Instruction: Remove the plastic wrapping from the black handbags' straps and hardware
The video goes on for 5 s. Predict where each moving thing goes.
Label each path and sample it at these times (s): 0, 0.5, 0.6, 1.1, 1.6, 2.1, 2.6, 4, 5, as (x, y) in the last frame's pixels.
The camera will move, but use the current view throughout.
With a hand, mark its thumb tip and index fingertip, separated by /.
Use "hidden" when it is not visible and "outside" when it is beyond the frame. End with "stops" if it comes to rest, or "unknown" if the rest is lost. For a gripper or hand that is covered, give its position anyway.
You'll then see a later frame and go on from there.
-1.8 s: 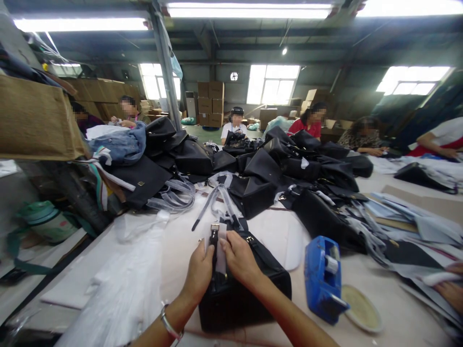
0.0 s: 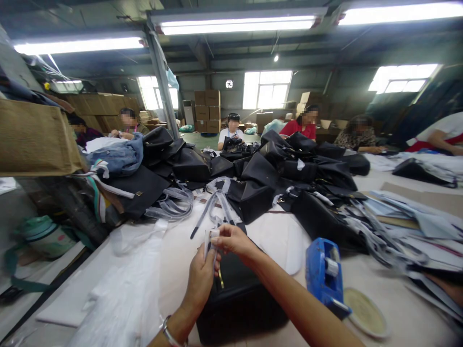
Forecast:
black handbag with gold zipper: (239, 294) (242, 295) (242, 293) (243, 292) (241, 288) (243, 285) (245, 282) (240, 294) (243, 291)
white translucent wrapping sheet: (212, 246) (219, 240) (219, 237) (220, 239) (221, 246) (220, 251) (220, 256) (223, 259) (226, 259)
left hand: (217, 247)/(219, 246) (221, 244)/(214, 228) (221, 245)/(215, 227) (216, 253)/(216, 230) (225, 252)/(219, 233) unknown
right hand: (212, 240)/(218, 238) (217, 235)/(226, 237) (218, 233)/(226, 236) (221, 236)/(226, 241) (225, 239)/(227, 238) (274, 245)/(272, 242) (342, 288)/(347, 306) (339, 319)/(343, 325) (341, 321)/(349, 335)

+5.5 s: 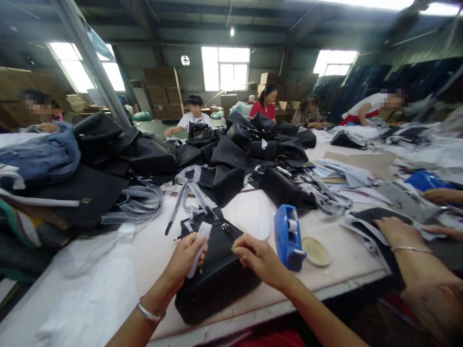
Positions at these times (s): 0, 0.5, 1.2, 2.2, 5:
left hand: (208, 236)/(209, 243) (204, 236)/(207, 241) (196, 234)/(204, 237) (190, 243)/(198, 251) unknown
right hand: (239, 249)/(237, 253) (209, 235)/(207, 234) (203, 229)/(202, 224) (191, 226)/(193, 227) (300, 267)/(304, 276)

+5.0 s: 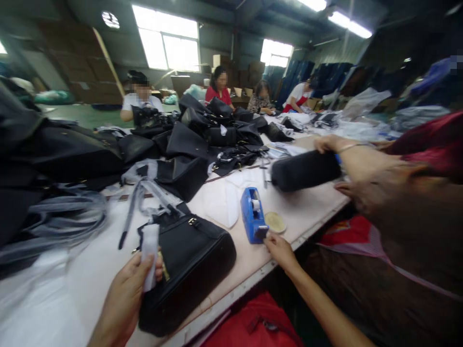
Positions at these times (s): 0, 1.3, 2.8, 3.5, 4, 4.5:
black handbag with gold zipper: hidden (183, 268) (186, 262) (188, 249) (178, 278) (176, 276)
white translucent wrapping sheet: hidden (149, 264) hidden (128, 268) stops
white translucent wrapping sheet: hidden hidden (211, 221) (216, 228) (207, 224) (200, 231)
right hand: (264, 240)/(267, 247) (156, 259)/(147, 241) (216, 212)/(214, 211) (227, 226)/(224, 225) (211, 230)/(209, 223) (212, 237)/(203, 225)

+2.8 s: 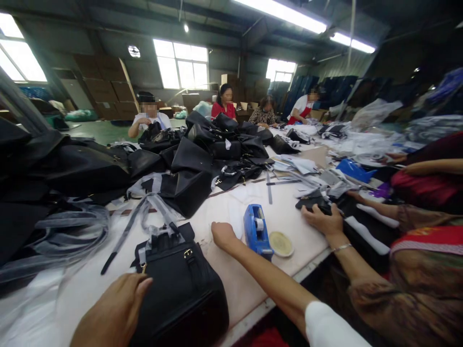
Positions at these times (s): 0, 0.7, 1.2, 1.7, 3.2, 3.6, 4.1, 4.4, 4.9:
black handbag with gold zipper: (179, 294) (182, 278) (167, 317) (166, 314) (172, 300) (160, 304) (147, 296) (156, 321) (169, 299)
white translucent wrapping sheet: (211, 241) (215, 251) (204, 248) (196, 256) (209, 246) (204, 250) (206, 243) (196, 251) (206, 246)
left hand: (161, 283)/(159, 290) (208, 264)/(204, 266) (200, 256)/(204, 250) (199, 253)/(187, 242) (210, 240)/(213, 236) (205, 237)/(212, 238) (209, 242)/(214, 234) (207, 239)/(209, 242) (211, 238)/(214, 234)
right hand: (216, 231)/(215, 230) (226, 249)/(224, 248) (209, 255)/(206, 247) (208, 265)/(200, 249) (210, 236)/(213, 237) (212, 233)/(207, 238) (207, 233)/(210, 239) (205, 235)/(210, 239) (213, 229)/(217, 231)

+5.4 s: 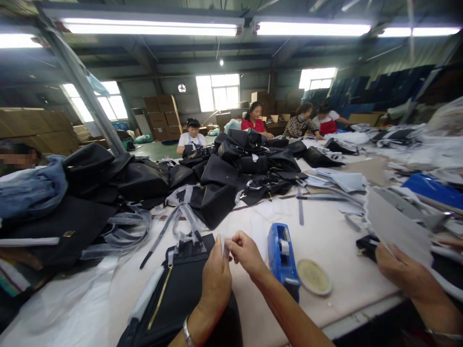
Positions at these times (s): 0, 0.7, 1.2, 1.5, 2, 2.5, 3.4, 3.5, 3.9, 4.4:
black handbag with gold zipper: (184, 301) (189, 301) (195, 292) (192, 295) (189, 298) (185, 304) (183, 307) (181, 313) (179, 317) (184, 308)
white translucent wrapping sheet: (224, 250) (230, 259) (224, 269) (223, 271) (225, 272) (229, 272) (225, 264) (226, 264) (224, 270) (221, 268)
left hand: (226, 250)/(224, 235) (233, 258)/(229, 240) (232, 258)/(232, 267) (232, 258)/(232, 265) (234, 262)/(234, 268) (238, 262)/(239, 270) (230, 254)/(225, 239) (233, 256)/(223, 239) (224, 267)/(233, 273) (225, 269)/(233, 269)
right hand: (226, 241)/(233, 245) (233, 244)/(238, 249) (291, 257)/(294, 266) (292, 269)/(293, 278) (295, 295)/(297, 307) (244, 263)/(234, 261) (235, 247)/(231, 240) (231, 248)/(229, 243) (234, 260)/(233, 250) (228, 280)/(228, 256)

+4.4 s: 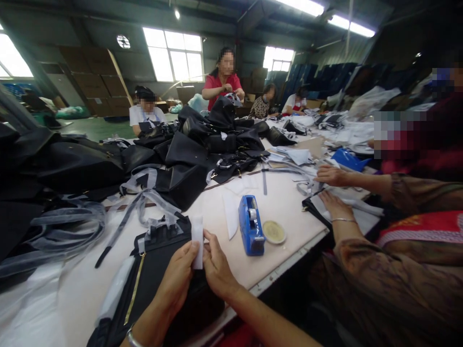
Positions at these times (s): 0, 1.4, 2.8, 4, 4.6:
right hand: (204, 251)/(203, 230) (259, 240)/(258, 247) (266, 252)/(265, 256) (210, 241)/(203, 245) (202, 240)/(197, 226)

